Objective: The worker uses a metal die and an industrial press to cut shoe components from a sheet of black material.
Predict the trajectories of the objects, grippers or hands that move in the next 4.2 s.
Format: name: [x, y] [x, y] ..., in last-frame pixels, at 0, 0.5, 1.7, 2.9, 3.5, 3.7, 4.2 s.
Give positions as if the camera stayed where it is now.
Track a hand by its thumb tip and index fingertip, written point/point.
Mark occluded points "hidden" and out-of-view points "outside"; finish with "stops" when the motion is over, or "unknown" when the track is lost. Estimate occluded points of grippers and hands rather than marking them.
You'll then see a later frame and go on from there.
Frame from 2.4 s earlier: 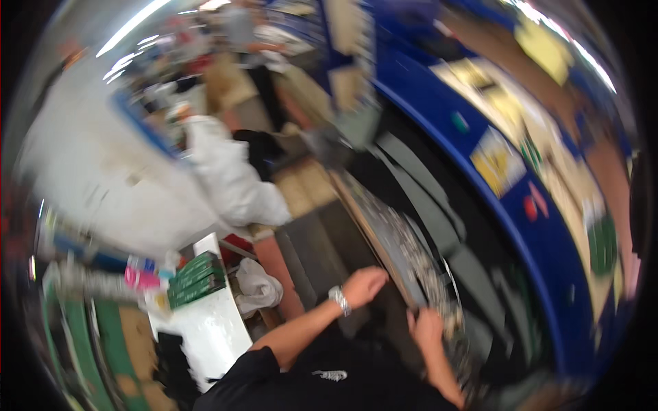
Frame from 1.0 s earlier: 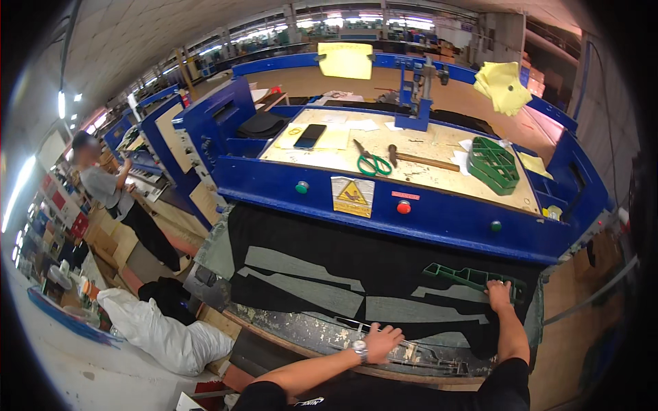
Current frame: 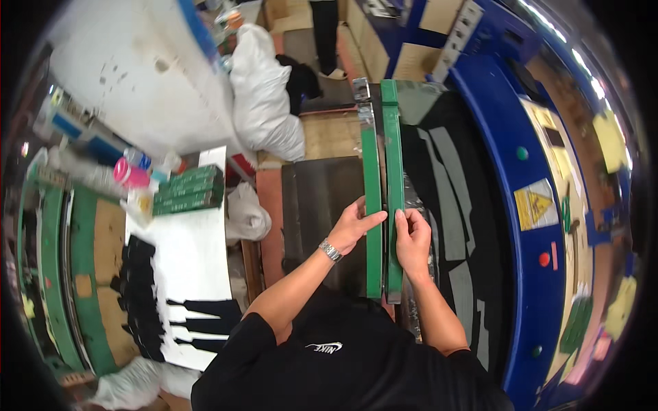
green metal cutting die: [394, 190] [274, 171] [198, 241] [191, 243] stops
green metal cutting die: [371, 195] [262, 181] [189, 249] [186, 244] stops
green ladder-shaped cutting die: [187, 199] [187, 199] [187, 199] [202, 210] [191, 226] [184, 228] [203, 215]
green ladder-shaped cutting die: [188, 207] [188, 207] [188, 207] [199, 218] [183, 234] [174, 236] [197, 229]
left hand: [383, 215]/[382, 201] [282, 194]/[285, 183] [234, 303]/[243, 303] [188, 211]/[192, 214] [191, 225]/[190, 225] [188, 231]/[185, 229] [201, 221]/[201, 223]
right hand: [397, 213]/[396, 224] [283, 181]/[288, 190] [183, 252]/[186, 252] [250, 158]/[251, 159] [230, 171]/[231, 173] [210, 180]/[211, 182] [226, 220]/[225, 218]

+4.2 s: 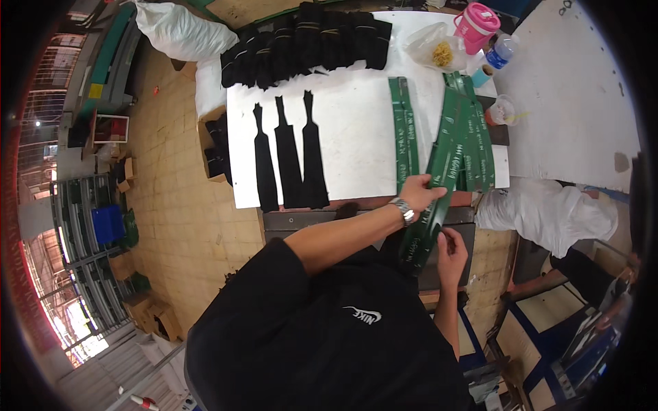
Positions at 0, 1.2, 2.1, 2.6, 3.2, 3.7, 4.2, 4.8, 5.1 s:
green ladder-shaped cutting die: [448, 170] [360, 383] [354, 381] [365, 381] [357, 383] [352, 380] stops
green ladder-shaped cutting die: [433, 175] [360, 383] [357, 374] [363, 373] [355, 381] stops
large black material sheet: [356, 390] [356, 390] [356, 390] [356, 390] [356, 390] [351, 368] [370, 347] stops
left hand: [443, 191]/[441, 187] [365, 394]/[366, 393] [359, 383]/[360, 380] [365, 388]/[356, 382] [466, 388]/[467, 383] [484, 369]/[494, 359] [470, 377]/[482, 368] [484, 367]/[495, 358] [490, 360]/[500, 352]
right hand: [441, 236]/[443, 231] [278, 364]/[272, 362] [289, 385]/[290, 383] [295, 389]/[302, 388] [311, 391]/[311, 389] [251, 386]/[255, 382] [251, 381]/[252, 378] [250, 373]/[245, 370] [248, 369]/[241, 366]

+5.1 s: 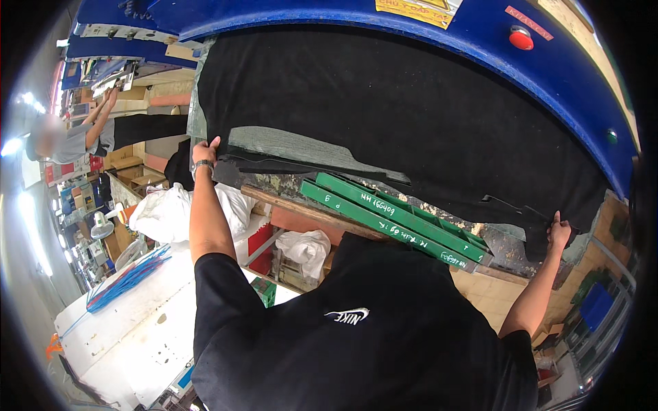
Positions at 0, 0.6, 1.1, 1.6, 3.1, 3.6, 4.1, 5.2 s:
green ladder-shaped cutting die: [401, 213] [401, 213] [401, 213] [401, 213] [391, 199] [416, 154] [485, 136] [480, 136]
large black material sheet: [401, 123] [425, 138] [457, 135] [453, 139] [380, 112] [393, 105] [401, 133] [401, 133]
left hand: [221, 135]/[213, 149] [215, 144]/[204, 148] [234, 139]/[216, 130] [240, 155]/[223, 145] [273, 155]/[255, 139] [260, 162]/[247, 146] [291, 139]/[280, 118] [260, 133]/[247, 119]
right hand: [557, 210]/[556, 225] [564, 231]/[557, 244] [554, 254]/[553, 259] [566, 253]/[564, 258] [435, 221]/[444, 222] [480, 181]/[490, 195] [482, 156]/[486, 153] [397, 159]/[392, 134]

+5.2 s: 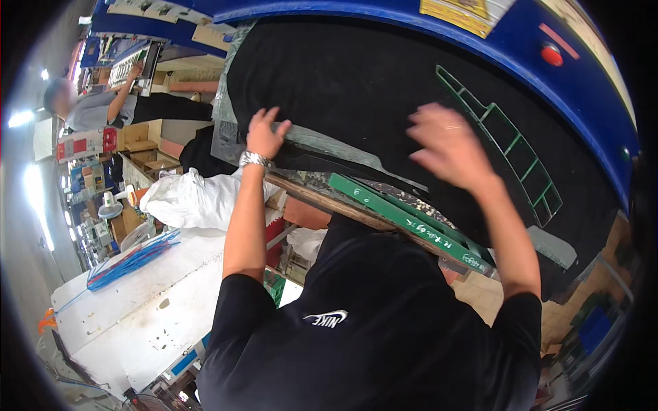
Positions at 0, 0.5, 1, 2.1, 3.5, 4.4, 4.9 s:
green ladder-shaped cutting die: [506, 144] [477, 119] [364, 114] [358, 129] stops
green ladder-shaped cutting die: [413, 223] [413, 223] [413, 223] [413, 223] [400, 216] [391, 185] [362, 104]
large black material sheet: [396, 108] [347, 94] [318, 84] [353, 82] stops
left hand: [288, 122]/[275, 107] [257, 103]/[243, 106] [253, 108]/[243, 102] [281, 116]/[275, 104] [308, 139]/[315, 131] [317, 207]/[346, 155] [334, 173]/[350, 122]
right hand: [425, 159]/[423, 134] [502, 172]/[518, 139] [399, 140]/[400, 98] [440, 183]/[462, 162] [429, 243]/[440, 238] [350, 261]/[386, 278] [336, 171]/[404, 100]

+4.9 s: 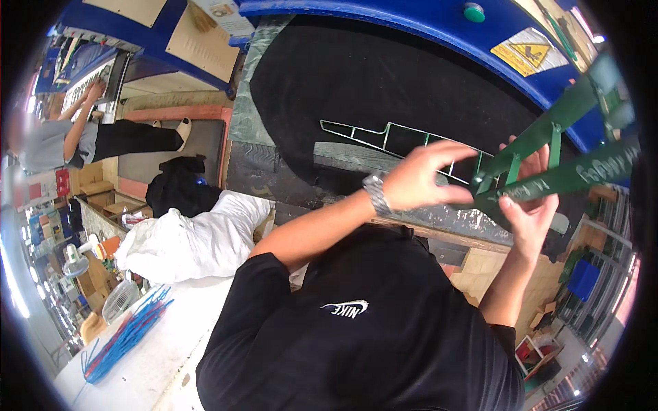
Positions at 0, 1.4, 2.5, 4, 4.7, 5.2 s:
green ladder-shaped cutting die: [411, 144] [411, 144] [411, 144] hidden [391, 152] [390, 159]
green ladder-shaped cutting die: [555, 154] [412, 114] [395, 128] stops
sliding press table with cutting board: [396, 206] [396, 206] [410, 182] [426, 116] [375, 212] [375, 212]
left hand: [467, 198]/[470, 149] [324, 106]/[320, 107] [383, 189]/[382, 179] [404, 131]/[403, 112] [305, 128]/[307, 121] [318, 153]/[316, 140]
right hand: [502, 197]/[531, 140] [495, 147]/[497, 145] [490, 121]/[495, 112] [465, 156]/[476, 146] [402, 176]/[407, 167] [419, 190]/[421, 184]

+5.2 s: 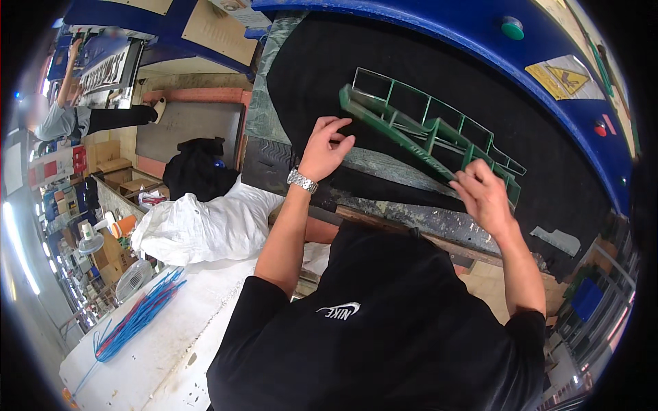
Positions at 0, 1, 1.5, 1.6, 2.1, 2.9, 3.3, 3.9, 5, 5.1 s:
green ladder-shaped cutting die: [427, 149] [437, 226] stops
green ladder-shaped cutting die: [437, 115] [437, 115] [437, 115] [437, 115] [403, 108] [457, 182] stops
black cut shoe piece: hidden [457, 202] [377, 151] [336, 138] [299, 149] [295, 144] [295, 144] [295, 144] [309, 174] [312, 194]
black cut shoe piece: hidden hidden hidden hidden hidden [427, 110] [463, 114] [306, 154] [310, 172] [313, 190]
left hand: [348, 138]/[347, 123] [446, 220]/[453, 193] [393, 202]/[392, 182] [349, 206]/[351, 184] [275, 205]/[267, 195] [375, 92]/[361, 85] [455, 113]/[453, 89] [253, 202]/[252, 199] [286, 232]/[278, 227] [293, 250]/[280, 242]
right hand: [455, 186]/[458, 180] [457, 208]/[461, 187] [368, 1]/outside outside [372, 83]/[377, 43] [467, 208]/[467, 158] [463, 153]/[472, 107] [399, 75]/[405, 76] [350, 54]/[353, 55] [346, 61]/[348, 63]

